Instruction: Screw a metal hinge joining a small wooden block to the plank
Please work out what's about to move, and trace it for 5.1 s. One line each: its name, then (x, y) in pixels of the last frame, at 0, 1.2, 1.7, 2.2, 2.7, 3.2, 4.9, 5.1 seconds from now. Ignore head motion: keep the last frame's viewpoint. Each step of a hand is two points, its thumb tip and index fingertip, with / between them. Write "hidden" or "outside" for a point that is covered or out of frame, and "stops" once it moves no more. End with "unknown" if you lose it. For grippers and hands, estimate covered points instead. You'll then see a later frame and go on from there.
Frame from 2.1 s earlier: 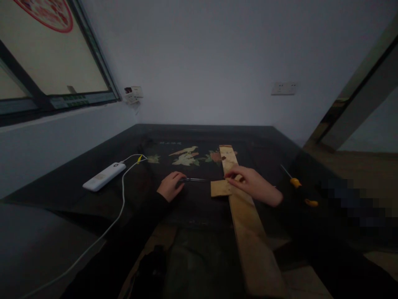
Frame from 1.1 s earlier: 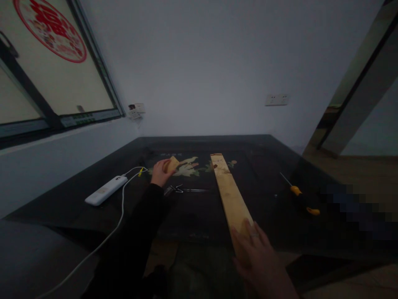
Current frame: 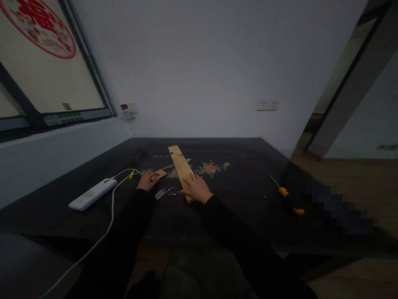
small wooden block: (159, 174) (171, 180) stops
yellow and black screwdriver: (286, 195) (217, 185) (148, 168) (148, 170) (157, 170) (157, 168) (160, 173) (160, 173)
left hand: (159, 179)/(159, 175) (222, 186)/(226, 184) (152, 170)/(148, 166) (148, 174)/(145, 170) (156, 174)/(154, 168) (157, 173)/(154, 165) (225, 195)/(234, 199) unknown
right hand: (181, 190)/(184, 179) (221, 198)/(217, 179) (223, 192)/(220, 190) (221, 195)/(218, 196) (221, 195)/(218, 196) (221, 196)/(218, 197) (208, 207)/(202, 201) (208, 207)/(202, 202)

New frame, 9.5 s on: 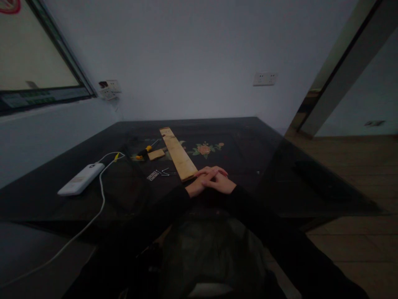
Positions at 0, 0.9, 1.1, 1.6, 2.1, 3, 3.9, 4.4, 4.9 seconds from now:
long wooden plank: (175, 151) (175, 151) (175, 151) (175, 151) (175, 151) (205, 158) (220, 165) (220, 166) (220, 169)
left hand: (219, 170)/(225, 177) (217, 167)/(227, 169) (216, 165)/(223, 160) (171, 141)/(172, 137) (169, 146)/(172, 144) (200, 154)/(202, 150) (218, 164)/(219, 161) (218, 167)/(217, 161) (180, 150)/(182, 141)
right hand: (201, 182)/(195, 177) (202, 179)/(196, 165) (203, 175)/(196, 161) (208, 144)/(204, 147) unknown

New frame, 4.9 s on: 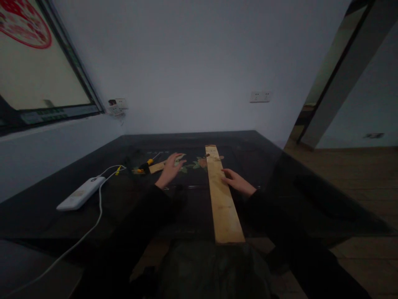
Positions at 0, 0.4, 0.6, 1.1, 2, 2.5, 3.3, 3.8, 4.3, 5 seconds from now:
small wooden block: (157, 168) (157, 168) (157, 168) (157, 168) (157, 168) (157, 168) (157, 168) (157, 168) (161, 166) (187, 166)
yellow and black screwdriver: (148, 164) (147, 163) (148, 164) (145, 164) (222, 163) (242, 164) (241, 174) (244, 173) (240, 169) (243, 175)
left hand: (180, 164)/(182, 156) (143, 169)/(141, 163) (144, 171)/(142, 165) (141, 168)/(139, 164) (218, 174)/(217, 164) (218, 186)/(221, 179) (224, 202)/(237, 201) (223, 193)/(230, 180) (163, 167)/(161, 161) (187, 171)/(187, 162)
right hand: (221, 178)/(220, 170) (217, 180)/(217, 172) (217, 181)/(217, 173) (218, 181)/(218, 174) (223, 163)/(221, 161) (240, 164)/(239, 159) (240, 174)/(238, 169) (240, 172)/(241, 168) (236, 165)/(234, 161) (213, 188)/(215, 174)

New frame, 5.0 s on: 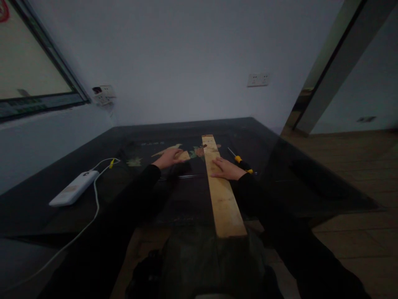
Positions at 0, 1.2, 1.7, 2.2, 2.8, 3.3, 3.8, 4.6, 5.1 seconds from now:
small wooden block: (183, 156) (194, 159) stops
metal hinge: hidden (146, 181) (144, 180) (143, 181) (143, 180) (144, 180) (147, 181) (186, 187) (187, 187)
bunch of small screws: (160, 177) (160, 177) (150, 179) hidden hidden (155, 179) hidden hidden (200, 188)
left hand: (183, 161)/(183, 152) (149, 179)/(147, 173) (147, 181)/(144, 180) (145, 180)/(142, 181) (144, 181)/(142, 181) (145, 182)/(143, 181) (147, 182)/(146, 182) (183, 188)/(183, 186) (184, 185)/(184, 184)
right hand: (210, 176)/(211, 162) (190, 179)/(186, 171) (154, 183)/(146, 180) (154, 181)/(149, 179) (159, 179)/(151, 176) (160, 178)/(155, 177) (164, 181)/(160, 183) (193, 184)/(193, 187) (199, 181)/(196, 179)

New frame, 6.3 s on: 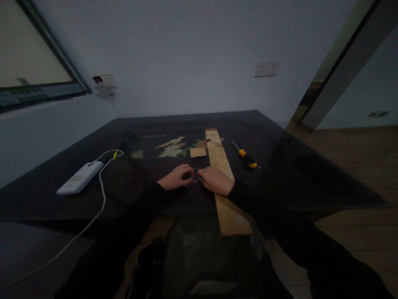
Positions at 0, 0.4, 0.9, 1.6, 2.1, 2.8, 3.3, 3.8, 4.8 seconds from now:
metal hinge: (190, 183) (190, 183) (190, 183) (186, 175) (208, 155) (211, 158) (212, 158) stops
left hand: (195, 180)/(193, 178) (191, 172)/(191, 172) (188, 191)/(193, 179) (191, 183)/(190, 176) (211, 151)/(210, 151) (213, 155)/(213, 153) (212, 155)/(210, 154) (211, 155)/(210, 153) (211, 157)/(209, 160)
right hand: (203, 181)/(199, 177) (218, 161)/(214, 160) (223, 160)/(219, 159) (221, 159)/(218, 160) (211, 152)/(213, 159) (212, 156)/(214, 158) (213, 155)/(213, 159) (212, 156)/(213, 159) (221, 156)/(221, 148)

